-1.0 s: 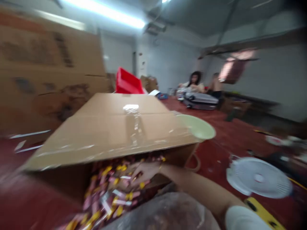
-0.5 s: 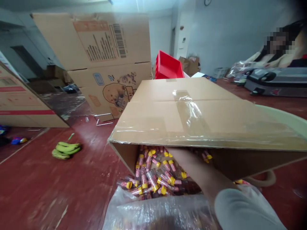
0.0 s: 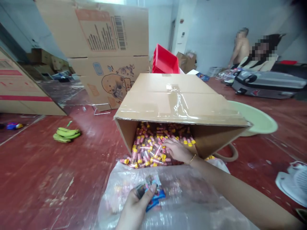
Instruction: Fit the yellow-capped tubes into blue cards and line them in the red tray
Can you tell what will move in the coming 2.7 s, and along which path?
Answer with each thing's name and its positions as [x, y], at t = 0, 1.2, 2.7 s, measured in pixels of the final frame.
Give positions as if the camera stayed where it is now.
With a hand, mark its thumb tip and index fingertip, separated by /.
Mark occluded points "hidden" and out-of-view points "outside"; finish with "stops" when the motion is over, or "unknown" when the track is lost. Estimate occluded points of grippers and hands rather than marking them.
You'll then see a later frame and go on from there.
stack of blue cards: [152, 194] hidden [197, 228]
yellow-capped tube: hidden [203, 191] [211, 225]
right hand: [169, 151]/[161, 149] [199, 190]/[195, 183] outside/[208, 208]

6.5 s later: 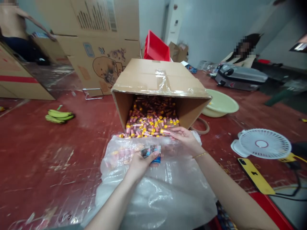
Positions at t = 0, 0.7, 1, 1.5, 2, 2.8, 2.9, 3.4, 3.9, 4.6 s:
stack of blue cards: [152, 153] [157, 156] [160, 159] [161, 155] [162, 156] [163, 157] [163, 157] [165, 167] [167, 161] [169, 162]
yellow-capped tube: [168, 132] [173, 143] [172, 145] [171, 157] [172, 156] [174, 157] [174, 158] [174, 160] [177, 158] [180, 158]
left hand: [160, 152]/[159, 153] [170, 159]/[163, 159] [169, 155]/[168, 157] [173, 148]/[174, 152] [174, 155]/[173, 156] [175, 154]/[176, 153] [175, 154]/[176, 154] [174, 156]/[178, 165] [180, 159]/[179, 162] [184, 161]/[184, 162]
right hand: [171, 134]/[172, 132] [171, 149]/[174, 137] [172, 146]/[177, 141] [162, 173]/[169, 147] [169, 172]/[176, 151] [166, 171]/[177, 151] [166, 171]/[176, 151] [180, 158]/[182, 157] [176, 179]/[187, 142] [175, 172]/[187, 141]

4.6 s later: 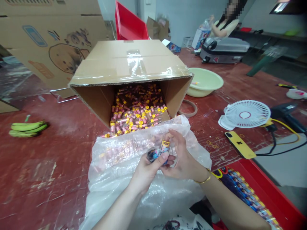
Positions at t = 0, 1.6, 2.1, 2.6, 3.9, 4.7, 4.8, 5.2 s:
stack of blue cards: [154, 156] hidden [153, 147] [146, 147] [158, 151] [165, 150] stops
yellow-capped tube: hidden hidden hidden [155, 112] [169, 137] [178, 150] [178, 150] [191, 151]

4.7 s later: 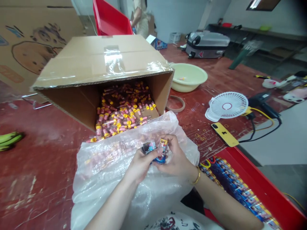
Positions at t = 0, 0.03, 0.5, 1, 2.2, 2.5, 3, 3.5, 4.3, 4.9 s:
stack of blue cards: [150, 149] [150, 149] [151, 151] [157, 150] [136, 150] [141, 151] [141, 150] [144, 151] [145, 148] [151, 148]
yellow-capped tube: [163, 148] [163, 148] [175, 147] [213, 169] hidden hidden hidden hidden hidden hidden
yellow-capped tube: hidden hidden hidden hidden [141, 112] [150, 128] [151, 133] [153, 132] [154, 148] [164, 148]
left hand: [163, 147]/[161, 146] [164, 149]/[161, 147] [162, 146]/[159, 142] [170, 148]/[162, 144] [143, 147]/[143, 147] [149, 148]/[149, 147] [154, 152]/[150, 153] [154, 151]/[152, 154] [157, 144]/[157, 142] [165, 149]/[162, 149]
right hand: [155, 164]/[161, 140] [156, 164]/[161, 140] [169, 160]/[185, 142] [209, 168]/[217, 168] [139, 115]/[138, 112] [154, 130]/[152, 119] [151, 140]/[155, 129] [153, 135]/[157, 128] [152, 168]/[154, 141] [155, 163]/[163, 140]

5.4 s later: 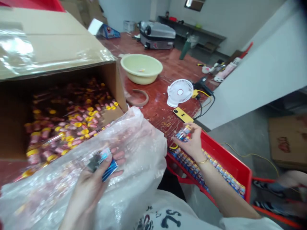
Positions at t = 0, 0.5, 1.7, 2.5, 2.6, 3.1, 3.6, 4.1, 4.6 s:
stack of blue cards: [103, 164] [110, 155] [93, 172] [98, 167] [99, 165] [97, 170] [106, 162] stops
yellow-capped tube: [183, 133] [187, 139] hidden hidden hidden hidden hidden hidden hidden
yellow-capped tube: hidden hidden [100, 131] [112, 157] [115, 157] [179, 129] [190, 142] [186, 141] hidden
left hand: [116, 153]/[115, 148] [121, 151]/[118, 147] [107, 166]/[104, 168] [109, 156]/[114, 150] [110, 155]/[115, 148] [110, 160]/[112, 155] [120, 157]/[118, 156] stops
right hand: [174, 140]/[187, 129] [185, 144]/[192, 138] [100, 132]/[95, 123] [106, 185]/[107, 152] [109, 180]/[109, 150] [170, 138]/[182, 126] [187, 146]/[195, 140] [173, 155]/[178, 146] [192, 153]/[200, 145]

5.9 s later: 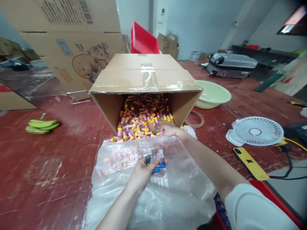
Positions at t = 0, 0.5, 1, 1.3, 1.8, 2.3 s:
stack of blue cards: [155, 161] [158, 163] [159, 164] [161, 159] [159, 165] [164, 161]
yellow-capped tube: [158, 134] [179, 136] [175, 148] [170, 159] [205, 161] [271, 227]
left hand: [161, 155]/[163, 158] [170, 163]/[165, 168] [172, 163]/[167, 165] [174, 154]/[174, 154] [168, 159]/[168, 154] [177, 161]/[169, 158]
right hand: [157, 127]/[158, 127] [181, 135]/[178, 128] [175, 149]/[179, 141] [164, 183]/[170, 151] [195, 168]/[208, 152] [259, 224]/[279, 229]

